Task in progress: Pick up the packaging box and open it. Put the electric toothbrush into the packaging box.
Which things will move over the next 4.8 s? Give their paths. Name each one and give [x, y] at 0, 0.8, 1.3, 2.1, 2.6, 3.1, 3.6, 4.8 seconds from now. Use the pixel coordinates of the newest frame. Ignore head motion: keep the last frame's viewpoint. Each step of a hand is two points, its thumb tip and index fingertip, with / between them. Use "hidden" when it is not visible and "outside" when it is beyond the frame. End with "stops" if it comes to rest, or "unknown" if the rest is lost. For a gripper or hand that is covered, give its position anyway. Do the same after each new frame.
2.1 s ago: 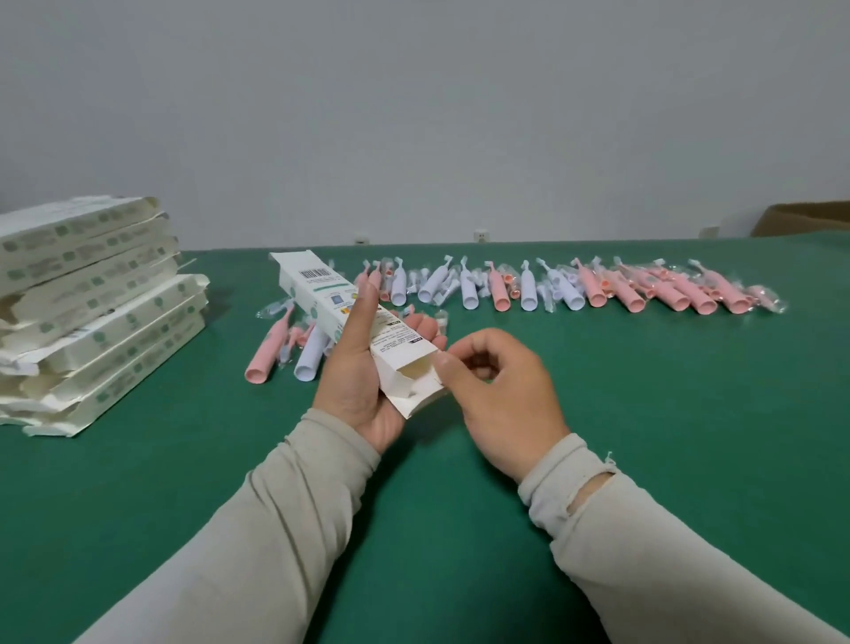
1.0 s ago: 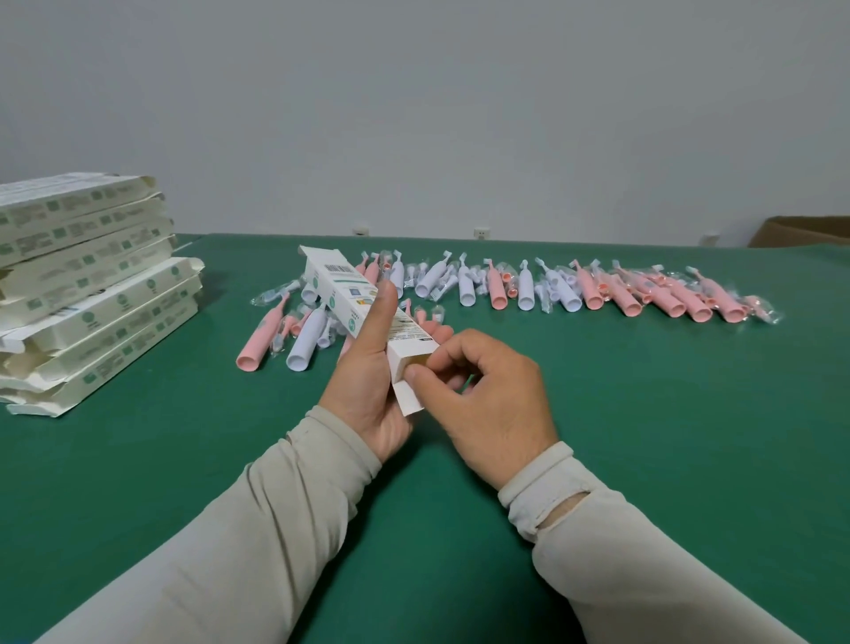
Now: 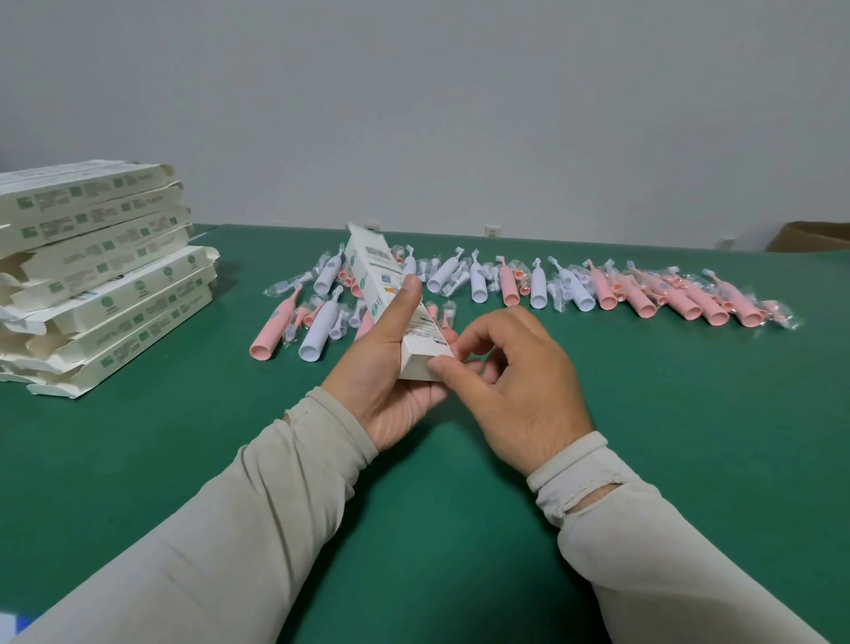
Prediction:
white Wisdent packaging box: [396, 300] [464, 325] [442, 325] [433, 323] [367, 281] [350, 263] [387, 287] [466, 325]
pink electric toothbrush: hidden hidden hidden hidden [417, 341] [410, 316] [531, 376] [596, 326]
wrapped pink brush head: [448, 316] [448, 316] [448, 316] [448, 316] [448, 316] [501, 323] [546, 330] hidden
wrapped pink brush head: hidden hidden hidden hidden [434, 319] [484, 326] [534, 333] hidden
left hand: [421, 278]/[443, 287] [463, 362]/[414, 324] [434, 363]/[404, 314] [426, 362]/[395, 312] [365, 314]/[318, 292] [339, 298]/[294, 280] [379, 321]/[330, 293] [459, 351]/[418, 308]
right hand: [429, 359]/[458, 349] [538, 326]/[525, 316] [525, 305]/[515, 313] [506, 345]/[496, 271] [526, 322]/[527, 286] [402, 334]/[430, 315] [508, 395]/[552, 362] [575, 304]/[563, 329]

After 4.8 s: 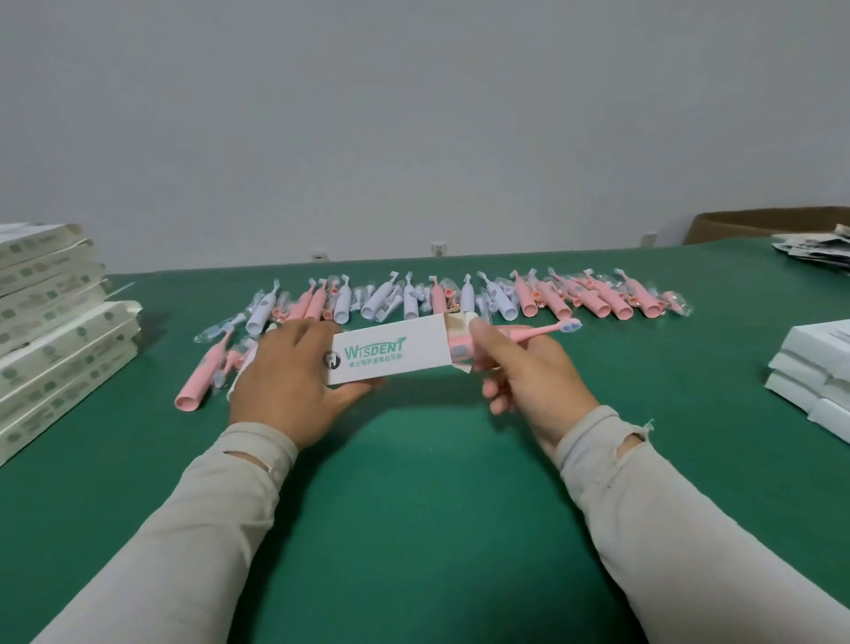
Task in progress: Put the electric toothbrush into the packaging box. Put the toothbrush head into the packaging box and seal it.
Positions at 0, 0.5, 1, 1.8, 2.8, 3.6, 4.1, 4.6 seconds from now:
white Wisdent packaging box: [385, 351] [363, 347] [373, 353] [380, 361] [341, 331] [371, 350] stops
pink electric toothbrush: [489, 340] [433, 341] hidden hidden hidden hidden hidden hidden
wrapped pink brush head: hidden hidden hidden hidden [474, 339] [481, 379] [485, 406] [479, 307]
wrapped pink brush head: hidden hidden hidden hidden [476, 355] [448, 419] [452, 408] [452, 408]
left hand: [378, 377]/[339, 339] [356, 373]/[313, 340] [366, 382]/[327, 342] [375, 395]/[337, 357] [337, 363]/[288, 348] [367, 377]/[325, 354] [364, 376]/[321, 351] [361, 377]/[317, 350]
right hand: [470, 322]/[469, 344] [448, 347]/[450, 322] [445, 356]/[442, 357] [454, 360]/[448, 362] [517, 330]/[510, 303] [435, 397]/[471, 426] [498, 402]/[479, 395] [495, 323]/[491, 328]

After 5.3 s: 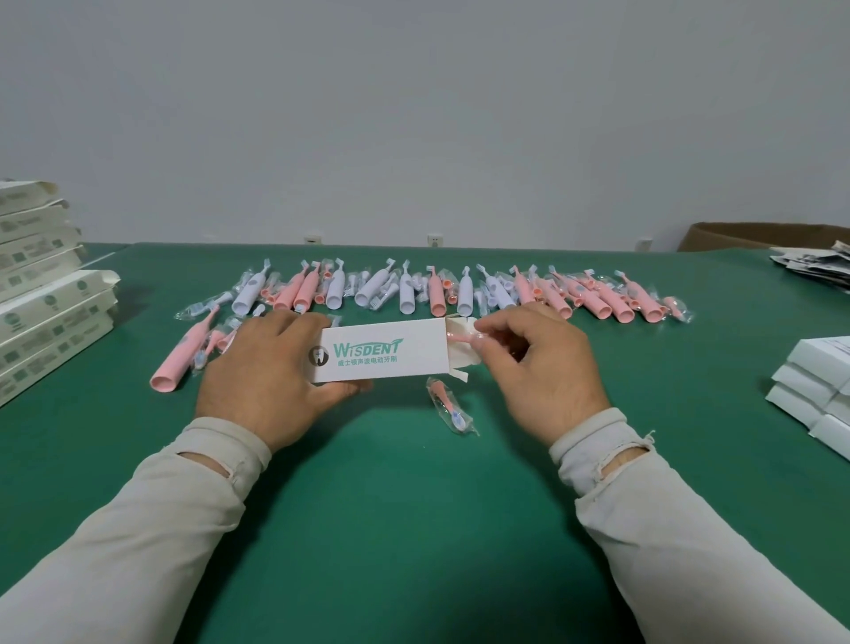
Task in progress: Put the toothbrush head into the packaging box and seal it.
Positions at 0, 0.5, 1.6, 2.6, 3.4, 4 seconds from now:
white Wisdent packaging box: [379, 351] [380, 349] [389, 356] [391, 349] [459, 338] outside
left hand: [369, 377]/[327, 327] [370, 374]/[327, 332] [375, 385]/[338, 335] [378, 377]/[336, 334] [403, 395]/[392, 328] [539, 434]/[516, 430]
right hand: [475, 337]/[474, 332] [476, 338]/[482, 327] [459, 366]/[448, 327] [453, 335]/[468, 308] [501, 332]/[512, 318] [818, 296]/[823, 302]

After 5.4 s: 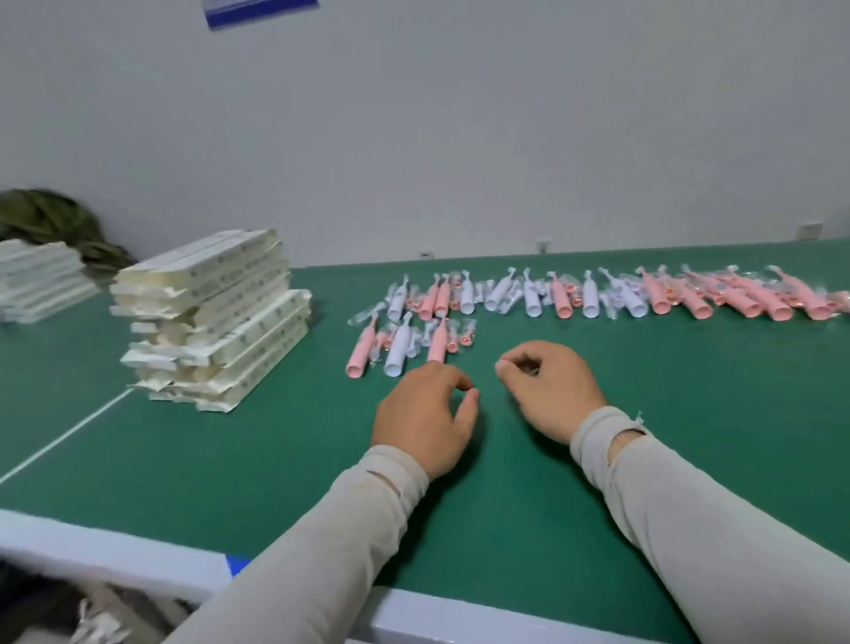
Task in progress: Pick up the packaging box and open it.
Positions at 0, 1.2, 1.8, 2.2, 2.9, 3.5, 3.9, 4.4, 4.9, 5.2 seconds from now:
white Wisdent packaging box: [215, 259] [234, 260] [589, 303] [488, 349] [450, 320] [449, 334] [455, 327] [523, 310] [524, 342] [506, 345]
left hand: [473, 389]/[469, 388] [186, 289]/[193, 299] [568, 373]/[561, 355] [487, 313]/[513, 321] [466, 298]/[498, 310] [467, 303]/[492, 325] [475, 305]/[486, 301] [523, 374]/[493, 325] [522, 368]/[478, 341] [504, 376]/[469, 356]
right hand: [499, 366]/[499, 374] [502, 389]/[502, 400] [557, 327]/[559, 328] [517, 340]/[476, 354] [485, 380]/[496, 380] [481, 398]/[486, 372] [495, 377]/[491, 369] [556, 324]/[558, 326] [573, 343]/[560, 336] [564, 347]/[566, 335]

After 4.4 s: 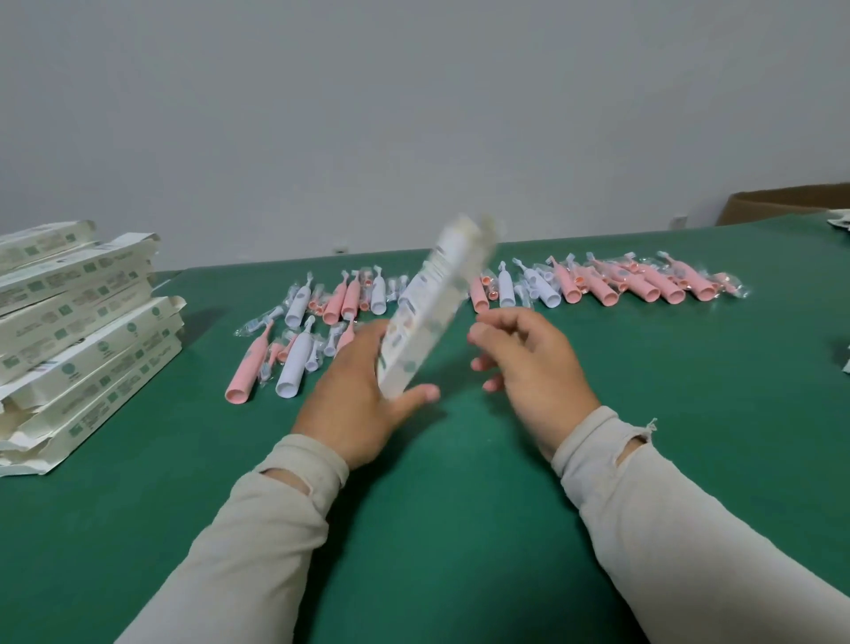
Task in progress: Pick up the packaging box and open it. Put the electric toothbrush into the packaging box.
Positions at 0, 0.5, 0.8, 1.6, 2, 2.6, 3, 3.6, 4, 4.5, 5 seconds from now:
white Wisdent packaging box: [432, 308] [433, 348] [413, 354] [392, 348] [368, 334] [279, 292] [293, 297] [349, 331] [426, 325] [428, 345] [425, 347]
pink electric toothbrush: [345, 339] [345, 339] [345, 339] hidden hidden [333, 362] [366, 355] [525, 391] [539, 365] [639, 304] [601, 319]
wrapped pink brush head: hidden hidden hidden hidden hidden hidden [394, 332] [583, 357] hidden hidden hidden
left hand: [438, 383]/[402, 328] [436, 378]/[386, 347] [416, 389]/[376, 365] [394, 382]/[358, 364] [367, 374]/[334, 349] [276, 333]/[234, 320] [293, 335]/[254, 321] [358, 360]/[320, 352] [404, 361]/[381, 329] [400, 376]/[382, 334] [407, 381]/[388, 337]
right hand: [471, 322]/[473, 324] [491, 342]/[477, 335] [482, 347]/[482, 334] [464, 349]/[458, 288] [462, 337]/[464, 291] [297, 371]/[323, 352] [343, 383]/[370, 360] [535, 407]/[556, 403] [532, 370]/[554, 368] [606, 300]/[587, 324] [572, 338]/[564, 319]

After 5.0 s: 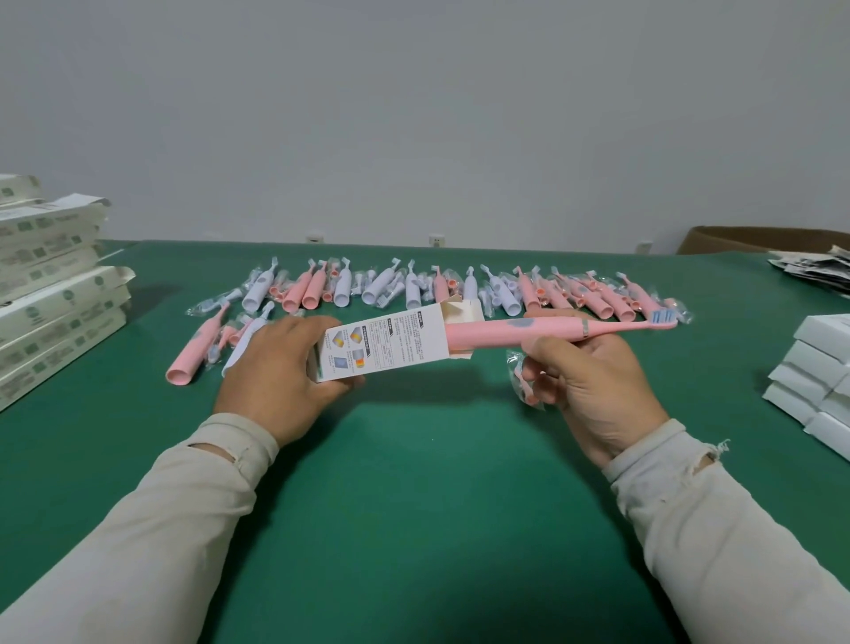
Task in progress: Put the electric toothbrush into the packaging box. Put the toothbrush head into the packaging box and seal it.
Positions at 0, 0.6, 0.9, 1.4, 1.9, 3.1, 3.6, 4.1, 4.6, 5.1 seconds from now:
white Wisdent packaging box: [380, 343] [379, 344] [385, 348] [398, 352] [392, 345] [416, 361] [409, 357] [402, 356] [401, 352] [412, 358]
pink electric toothbrush: [545, 329] [488, 334] [470, 346] [477, 359] hidden hidden hidden hidden hidden hidden
wrapped pink brush head: [519, 380] [519, 380] [519, 380] [519, 380] [519, 380] [509, 335] hidden hidden hidden hidden
wrapped pink brush head: hidden hidden hidden hidden [548, 383] [548, 383] [548, 383] [531, 384] [518, 363] [494, 346]
left hand: [358, 376]/[343, 330] [353, 373]/[337, 332] [361, 380]/[346, 335] [365, 383]/[355, 334] [361, 376]/[344, 332] [382, 388]/[372, 341] [377, 386]/[366, 342] [373, 388]/[357, 343] [370, 384]/[352, 339] [373, 379]/[358, 332]
right hand: [520, 346]/[515, 327] [522, 337]/[527, 325] [511, 339]/[507, 332] [487, 358]/[484, 354] [574, 333]/[565, 329] [497, 334]/[517, 337] [566, 295]/[531, 324] [550, 381]/[545, 371] [538, 367]/[534, 374] [512, 346]/[507, 348]

